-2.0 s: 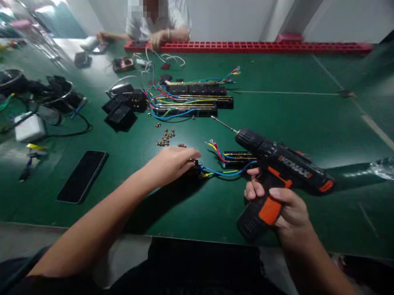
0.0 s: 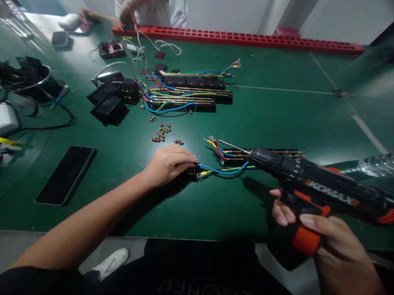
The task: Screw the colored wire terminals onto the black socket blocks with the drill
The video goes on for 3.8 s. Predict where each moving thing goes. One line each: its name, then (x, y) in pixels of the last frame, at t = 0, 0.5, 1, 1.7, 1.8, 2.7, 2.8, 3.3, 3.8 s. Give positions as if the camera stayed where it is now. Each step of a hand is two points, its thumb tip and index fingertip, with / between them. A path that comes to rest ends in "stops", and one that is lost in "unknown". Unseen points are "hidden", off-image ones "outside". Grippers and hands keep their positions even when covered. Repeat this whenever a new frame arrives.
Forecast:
black and orange cordless drill: (314, 193) (305, 188) (304, 187) (304, 189) (304, 190) (308, 193) (308, 193) (310, 194) (311, 195)
black socket block with brass terminals: (190, 172) (191, 170) (192, 170) (192, 169) (192, 170) (192, 168) (192, 168) (193, 170) (191, 163)
left hand: (195, 164)/(197, 163) (197, 163)/(198, 162) (196, 163)/(197, 163) (192, 158)/(194, 161) (194, 159)/(196, 161) (195, 159)/(198, 158) (195, 159)/(197, 159) (200, 161)/(202, 163) (197, 158)/(202, 154)
right hand: (303, 213)/(276, 191) (294, 207)/(270, 187) (292, 204)/(269, 186) (291, 203)/(269, 188) (293, 203)/(270, 188) (298, 208)/(275, 191) stops

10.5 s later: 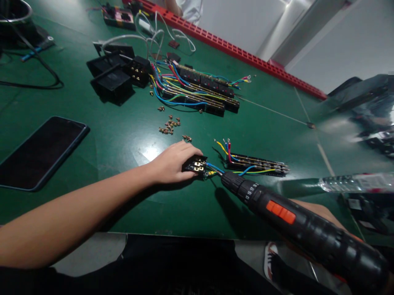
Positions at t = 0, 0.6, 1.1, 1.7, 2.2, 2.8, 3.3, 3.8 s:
black and orange cordless drill: hidden hidden (283, 237) (288, 243) (291, 244) (306, 241) (307, 237) hidden

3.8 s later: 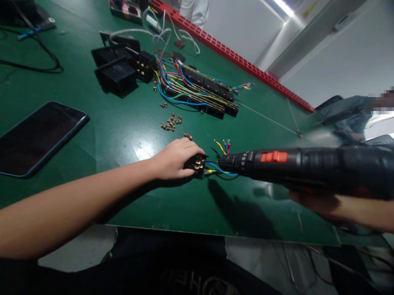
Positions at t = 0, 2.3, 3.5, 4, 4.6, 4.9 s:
black and orange cordless drill: hidden hidden hidden (298, 136) (296, 121) (293, 117)

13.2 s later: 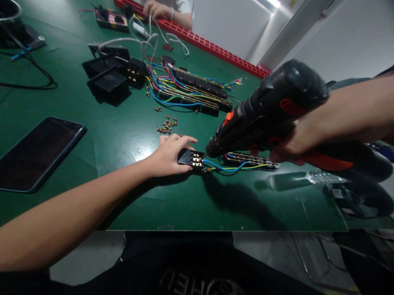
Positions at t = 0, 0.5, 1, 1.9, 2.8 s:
black and orange cordless drill: hidden hidden hidden (293, 176) (254, 180)
black socket block with brass terminals: (191, 159) (192, 159) (191, 160) (184, 162) (196, 161)
left hand: (190, 167)/(196, 144) (191, 167)/(197, 146) (191, 168)/(197, 147) (179, 140)/(175, 140) (198, 155)/(199, 154)

